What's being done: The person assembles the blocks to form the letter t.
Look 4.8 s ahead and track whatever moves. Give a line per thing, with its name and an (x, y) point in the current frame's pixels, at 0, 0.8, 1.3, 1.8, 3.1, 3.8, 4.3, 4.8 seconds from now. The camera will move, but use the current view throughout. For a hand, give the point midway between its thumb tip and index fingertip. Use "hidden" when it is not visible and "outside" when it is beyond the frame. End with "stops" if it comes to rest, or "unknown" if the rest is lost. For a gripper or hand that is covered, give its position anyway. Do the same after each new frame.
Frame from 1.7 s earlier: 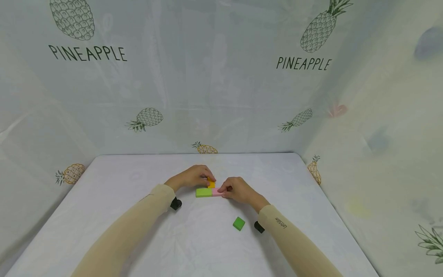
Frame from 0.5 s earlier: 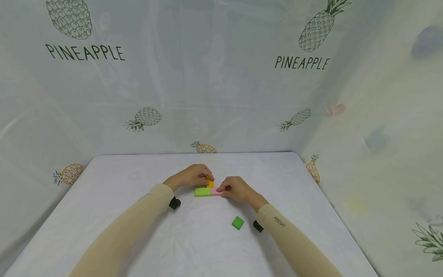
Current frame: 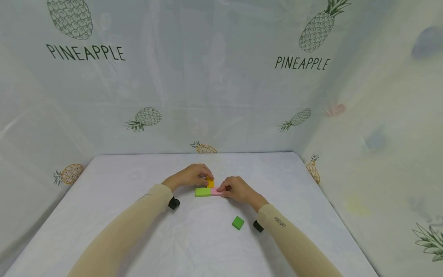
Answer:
left hand: (211, 184) (204, 176) (190, 177) (173, 182) (154, 204) (153, 209) stops

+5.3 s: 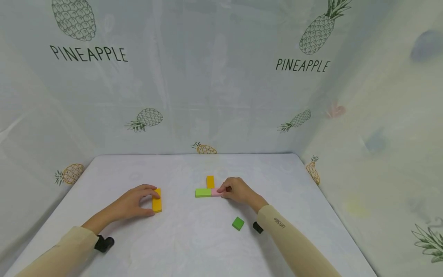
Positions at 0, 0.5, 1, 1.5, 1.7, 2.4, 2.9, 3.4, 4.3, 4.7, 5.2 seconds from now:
long yellow block: (157, 200) (160, 202) (166, 202) (174, 204) (178, 204) (192, 206) (202, 209) (209, 210) (211, 212) stops
left hand: (155, 210) (159, 211) (165, 211) (174, 213) (178, 213) (192, 216) (203, 219) (211, 221) stops

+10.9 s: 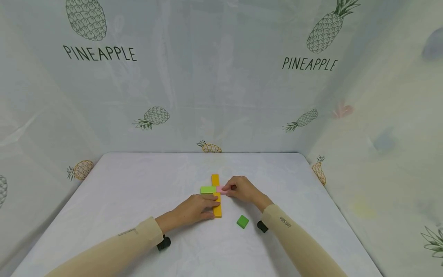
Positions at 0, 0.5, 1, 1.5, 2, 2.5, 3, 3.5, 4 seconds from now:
right hand: (225, 195) (225, 194) (225, 194) (224, 194) (229, 193) (239, 200) (245, 216) (248, 227) (246, 229)

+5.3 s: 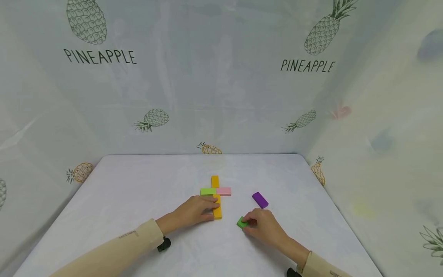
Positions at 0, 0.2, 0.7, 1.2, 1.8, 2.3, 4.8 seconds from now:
green square block: (242, 222) (242, 223) (236, 224) (228, 226) (224, 225) stops
right hand: (244, 230) (244, 230) (238, 232) (230, 233) (225, 232) (223, 232) (221, 231)

